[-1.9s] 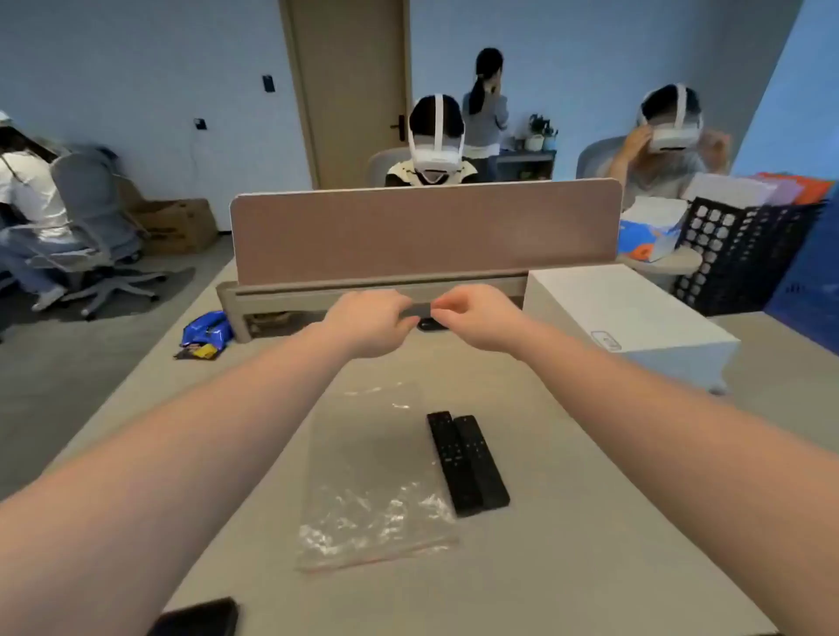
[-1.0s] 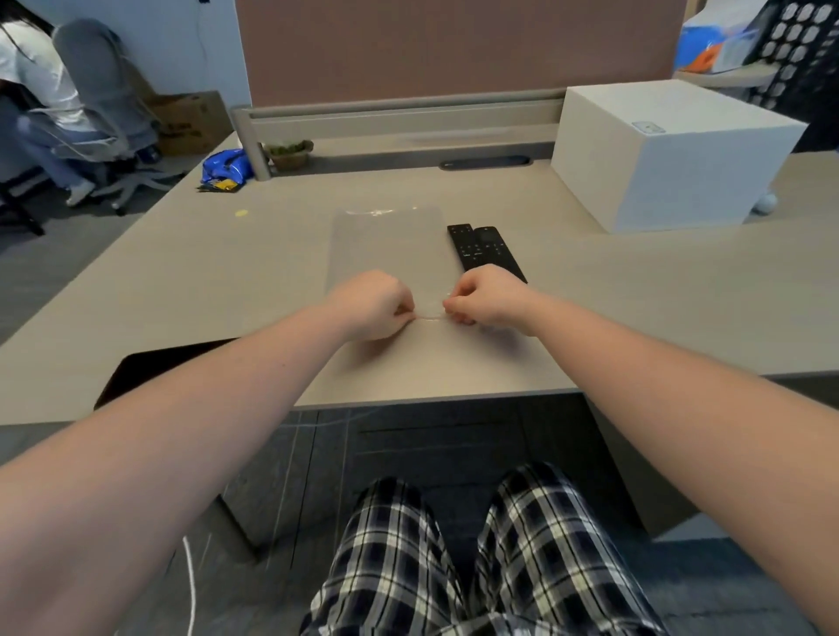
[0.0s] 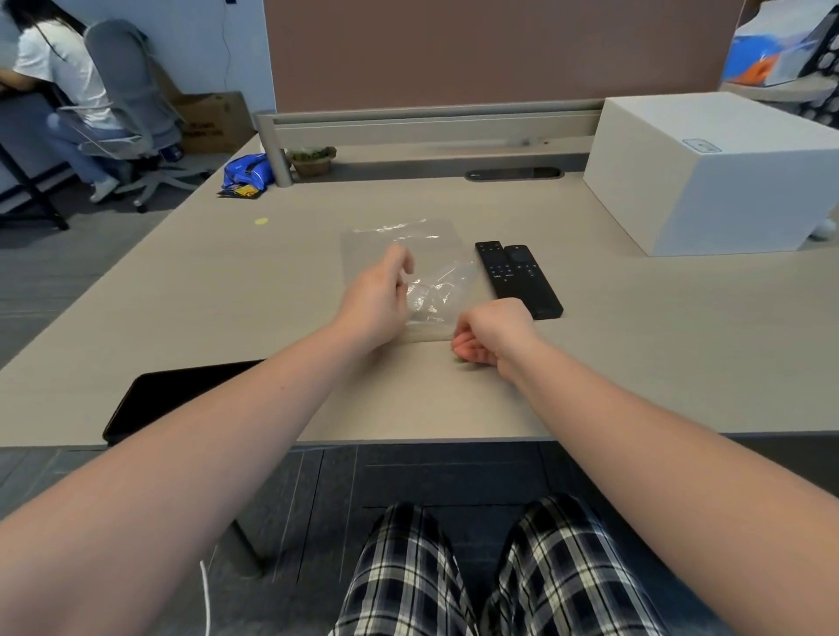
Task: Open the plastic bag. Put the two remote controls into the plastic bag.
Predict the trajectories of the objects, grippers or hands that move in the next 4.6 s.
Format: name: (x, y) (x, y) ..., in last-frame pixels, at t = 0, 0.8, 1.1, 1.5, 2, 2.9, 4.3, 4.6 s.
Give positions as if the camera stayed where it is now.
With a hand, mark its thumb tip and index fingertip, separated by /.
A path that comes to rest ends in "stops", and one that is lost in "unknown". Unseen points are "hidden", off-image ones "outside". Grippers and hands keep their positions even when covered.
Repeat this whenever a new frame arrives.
slim black remote control: (499, 274) (499, 274) (498, 271) (495, 268) (468, 239) (415, 273) (384, 254) (384, 254)
rounded black remote control: (534, 279) (534, 279) (534, 279) (534, 279) (534, 279) (534, 279) (532, 274) (523, 251)
left hand: (393, 287)/(406, 276) (371, 294)/(390, 292) (398, 298)/(407, 294) (389, 313)/(403, 309) (384, 297)/(402, 282) (413, 295)/(431, 292) (404, 289)/(416, 282) (400, 295)/(420, 285)
right hand: (465, 337)/(461, 318) (486, 291)/(499, 299) (527, 295)/(521, 308) (493, 296)/(511, 298) (506, 263)/(505, 255) (428, 302)/(433, 299) (534, 296)/(551, 279) (541, 274)/(541, 256)

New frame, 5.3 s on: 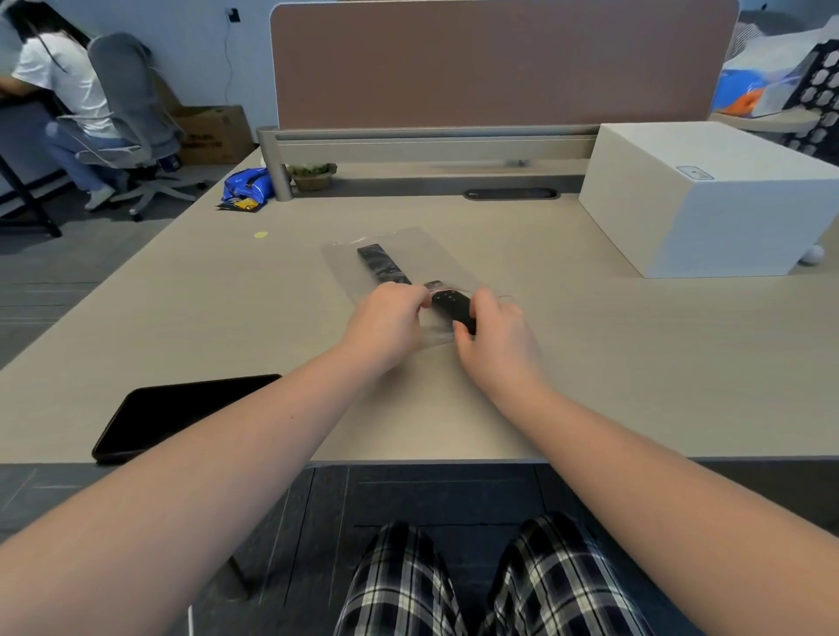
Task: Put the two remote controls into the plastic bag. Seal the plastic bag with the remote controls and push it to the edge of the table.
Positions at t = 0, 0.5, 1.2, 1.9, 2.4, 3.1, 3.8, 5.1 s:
rounded black remote control: (456, 306) (426, 287) (412, 270) stops
left hand: (415, 307)/(425, 298) (398, 304)/(413, 297) (408, 312)/(413, 305) (396, 340)/(378, 346) (389, 343)/(374, 359) (374, 344)/(372, 351) (382, 336)/(385, 341) (397, 299)/(379, 282)
right hand: (461, 320)/(475, 313) (441, 320)/(454, 305) (440, 321)/(435, 315) (449, 347)/(444, 308) (415, 342)/(424, 351) (411, 341)/(418, 351) (496, 324)/(490, 331) (490, 284)/(502, 279)

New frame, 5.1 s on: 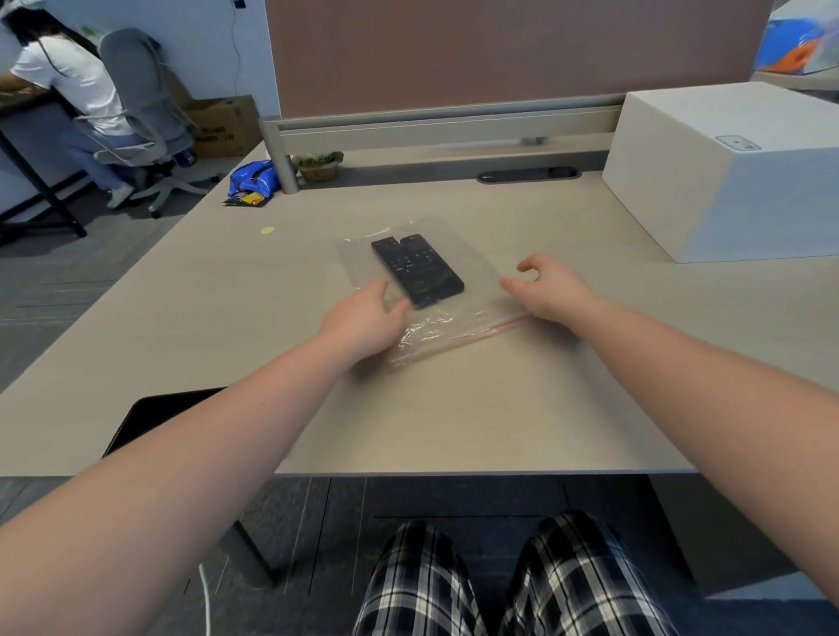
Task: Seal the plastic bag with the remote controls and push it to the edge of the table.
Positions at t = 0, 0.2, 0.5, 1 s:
clear plastic zip bag: (427, 286) (433, 280) (480, 263) (559, 226)
slim black remote control: (404, 271) (406, 269) (457, 252) (542, 213)
rounded black remote control: (433, 265) (434, 264) (484, 249) (563, 216)
left hand: (405, 296)/(386, 277) (425, 307)/(411, 298) (470, 286)/(457, 275) (536, 241)/(525, 235)
right hand: (504, 277)/(518, 269) (507, 294)/(509, 274) (561, 279)/(554, 259) (645, 250)/(633, 239)

